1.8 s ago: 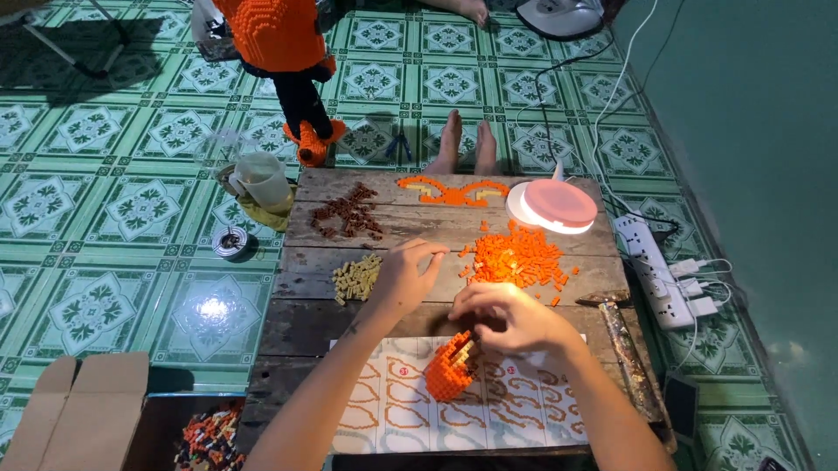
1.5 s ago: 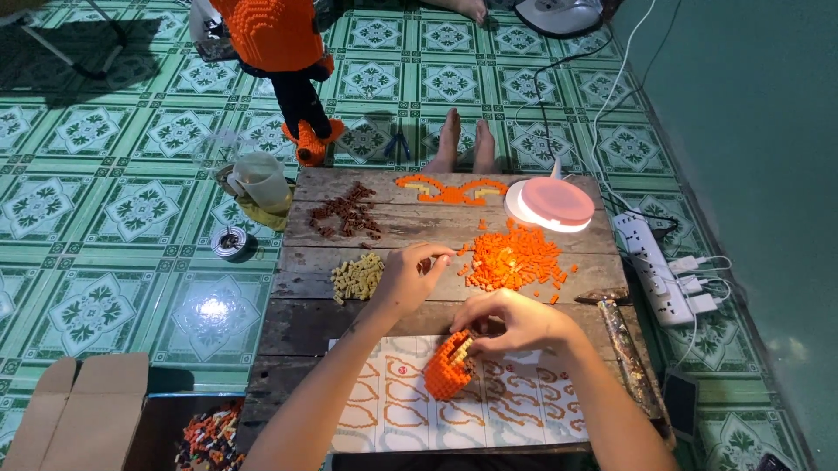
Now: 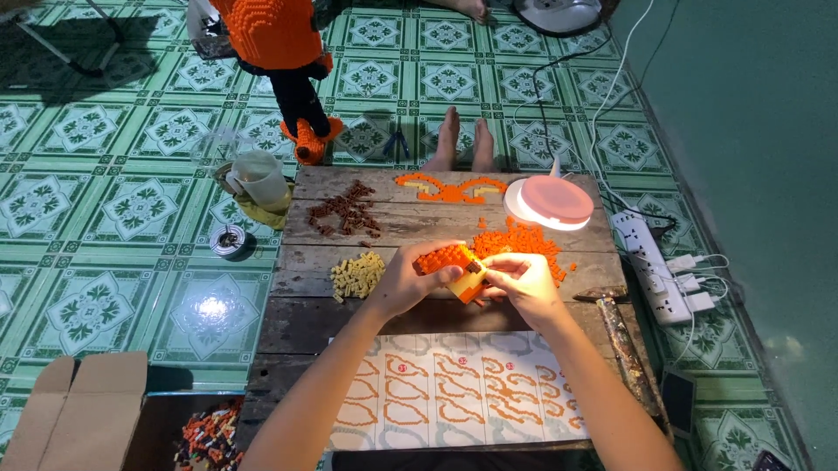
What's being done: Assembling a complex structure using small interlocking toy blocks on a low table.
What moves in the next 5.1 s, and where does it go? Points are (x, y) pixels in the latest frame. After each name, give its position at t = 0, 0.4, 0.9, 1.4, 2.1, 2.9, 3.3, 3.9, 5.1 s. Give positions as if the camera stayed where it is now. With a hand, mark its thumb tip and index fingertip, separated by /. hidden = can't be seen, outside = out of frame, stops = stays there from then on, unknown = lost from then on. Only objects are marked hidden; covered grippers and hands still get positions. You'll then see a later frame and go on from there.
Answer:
hollow orange block structure: (449, 268) (448, 266) (451, 276) (460, 264) (459, 275) (460, 278) (459, 278) (459, 281) (458, 346)
left hand: (463, 269)/(461, 245) (465, 277)/(464, 238) (440, 241)/(450, 242) (440, 243)/(456, 242) (477, 290)/(480, 274) (479, 286)/(483, 275) (479, 284)/(483, 274) (472, 277)/(480, 271) (465, 300)/(475, 316)
right hand: (481, 273)/(480, 263) (483, 273)/(481, 258) (469, 303)/(465, 261) (477, 283)/(483, 263) (473, 295)/(501, 232) (470, 293)/(468, 248) (470, 295)/(465, 246) (472, 292)/(467, 247) (500, 255)/(501, 234)

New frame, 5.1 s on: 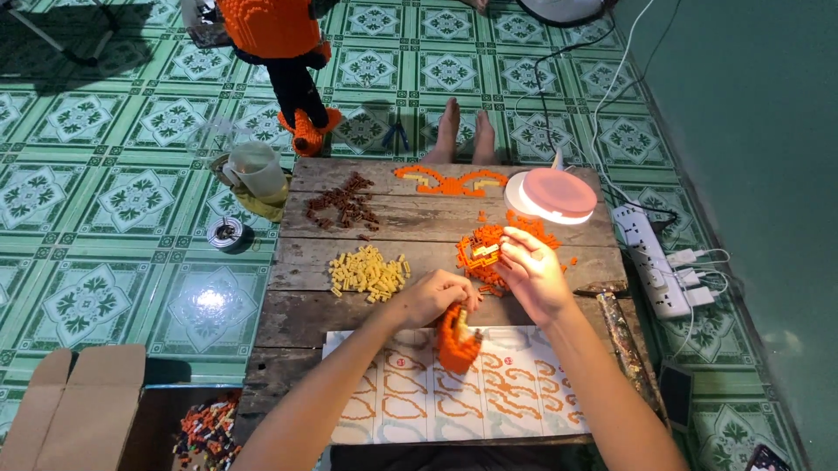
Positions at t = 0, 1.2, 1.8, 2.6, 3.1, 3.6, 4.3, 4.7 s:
small orange, tan and brown block section: (482, 250) (456, 245) (454, 245) (451, 246) (456, 248) (458, 247) (441, 252) (444, 263)
left hand: (465, 293)/(475, 309) (459, 263)/(457, 254) (456, 256)/(455, 252) (451, 258)/(444, 250) (458, 257)/(454, 246) (453, 259)/(448, 245) (454, 259)/(449, 244) (460, 262)/(465, 257)
right hand: (501, 248)/(502, 227) (471, 263)/(477, 250) (472, 263)/(480, 234) (474, 268)/(483, 247) (470, 265)/(475, 238) (489, 262)/(489, 234) (473, 265)/(471, 253) (475, 265)/(471, 253)

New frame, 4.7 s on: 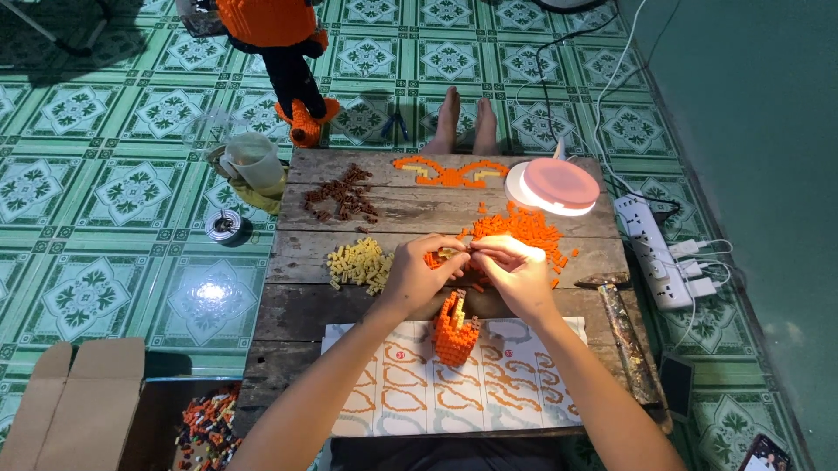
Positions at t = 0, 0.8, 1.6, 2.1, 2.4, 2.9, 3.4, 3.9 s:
small orange, tan and brown block section: (444, 256) (448, 262) (446, 259) (485, 269) (487, 271) (450, 251) (442, 250) (456, 254)
left hand: (460, 256)/(465, 250) (467, 256)/(470, 254) (457, 262)/(468, 252) (359, 215)/(354, 210) (386, 208)/(398, 205) (459, 255)/(464, 232) (452, 258)/(455, 234) (463, 252)/(466, 233)
right hand: (476, 258)/(471, 246) (477, 255)/(482, 246) (469, 262)/(469, 258) (465, 267)/(463, 261) (464, 264)/(464, 258) (471, 254)/(469, 244) stops

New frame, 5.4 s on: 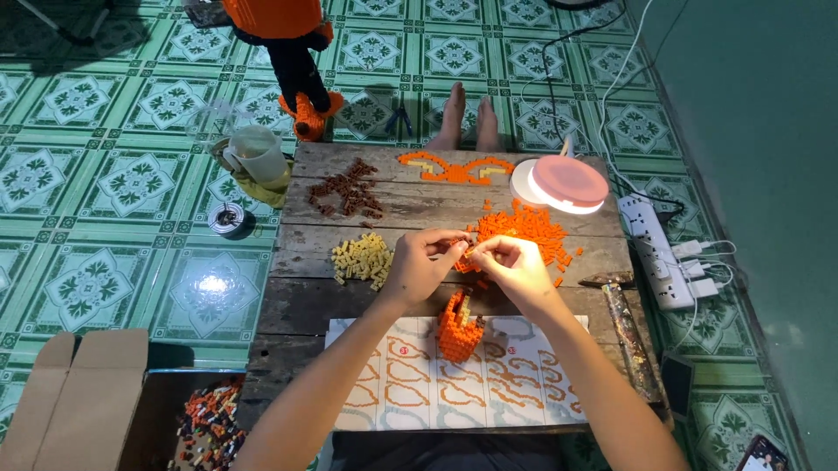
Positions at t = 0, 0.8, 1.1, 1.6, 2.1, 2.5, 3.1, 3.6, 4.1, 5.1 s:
small orange, tan and brown block section: (466, 254) (381, 208) (404, 209) (458, 241) (461, 245) (465, 245) (463, 250) (465, 246) (451, 274) (451, 274)
left hand: (464, 244)/(466, 232) (375, 192)/(387, 179) (399, 193)/(405, 186) (448, 231)/(449, 222) (452, 238)/(456, 229) (455, 242)/(456, 225) (455, 243)/(461, 235) (459, 250)/(462, 234) (457, 239)/(458, 234) (456, 239)/(455, 232)
right hand: (469, 251)/(470, 251) (392, 266)/(392, 261) (425, 240)/(421, 235) (454, 234)/(461, 226) (460, 245)/(466, 231) (480, 237)/(476, 220) (469, 248)/(467, 244) (477, 234)/(475, 228) (467, 240)/(466, 235) (470, 240)/(463, 233)

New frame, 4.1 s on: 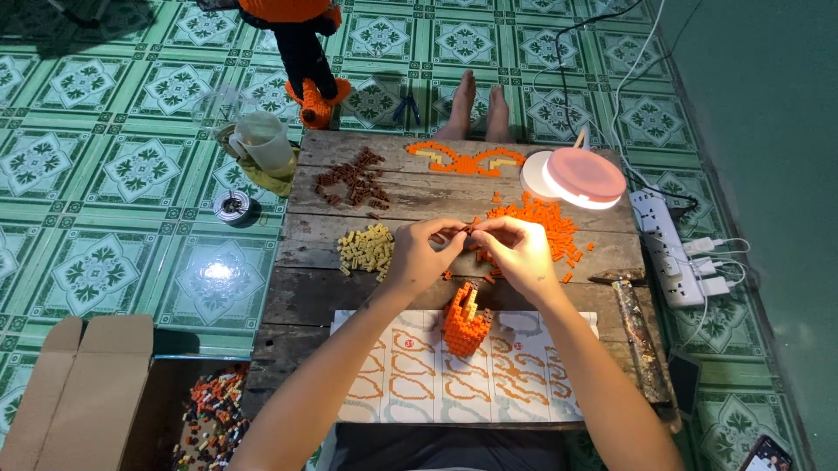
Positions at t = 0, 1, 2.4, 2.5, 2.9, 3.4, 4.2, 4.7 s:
small orange, tan and brown block section: (461, 271) (461, 271) (461, 271) (461, 271) (461, 271) (461, 271) (469, 249) (477, 248)
left hand: (464, 233)/(466, 228) (464, 233)/(463, 226) (462, 231)/(465, 222) (459, 228)/(460, 217) (380, 191)/(380, 189) (386, 206)/(378, 205) (464, 252)/(469, 244) (471, 248)/(475, 236)
right hand: (475, 234)/(474, 228) (477, 233)/(471, 227) (467, 233)/(468, 225) (466, 233)/(468, 224) (418, 205)/(419, 202) (388, 189)/(383, 184) (477, 247)/(472, 237) (488, 243)/(487, 236)

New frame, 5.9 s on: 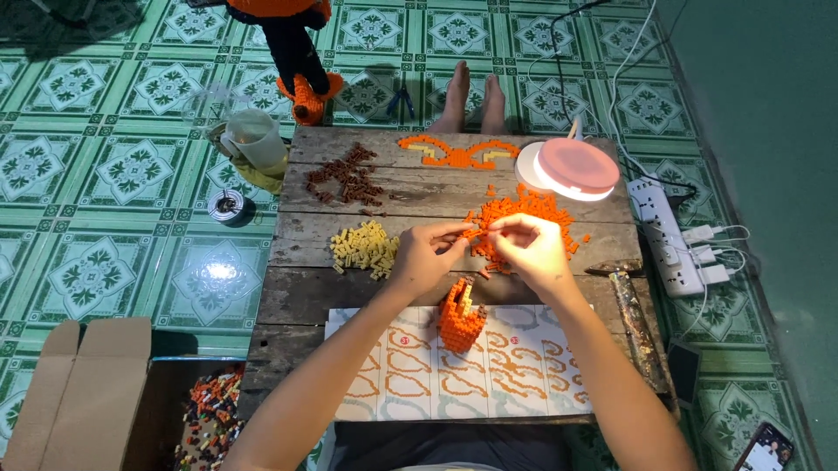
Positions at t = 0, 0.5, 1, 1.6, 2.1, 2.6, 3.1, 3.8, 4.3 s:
right hand: (491, 236)/(488, 225) (483, 233)/(481, 223) (507, 221)/(502, 210) (481, 239)/(477, 227) (483, 243)/(482, 231) (485, 242)/(480, 232) (485, 242)/(481, 232) (484, 242)/(486, 234) (488, 242)/(488, 236)

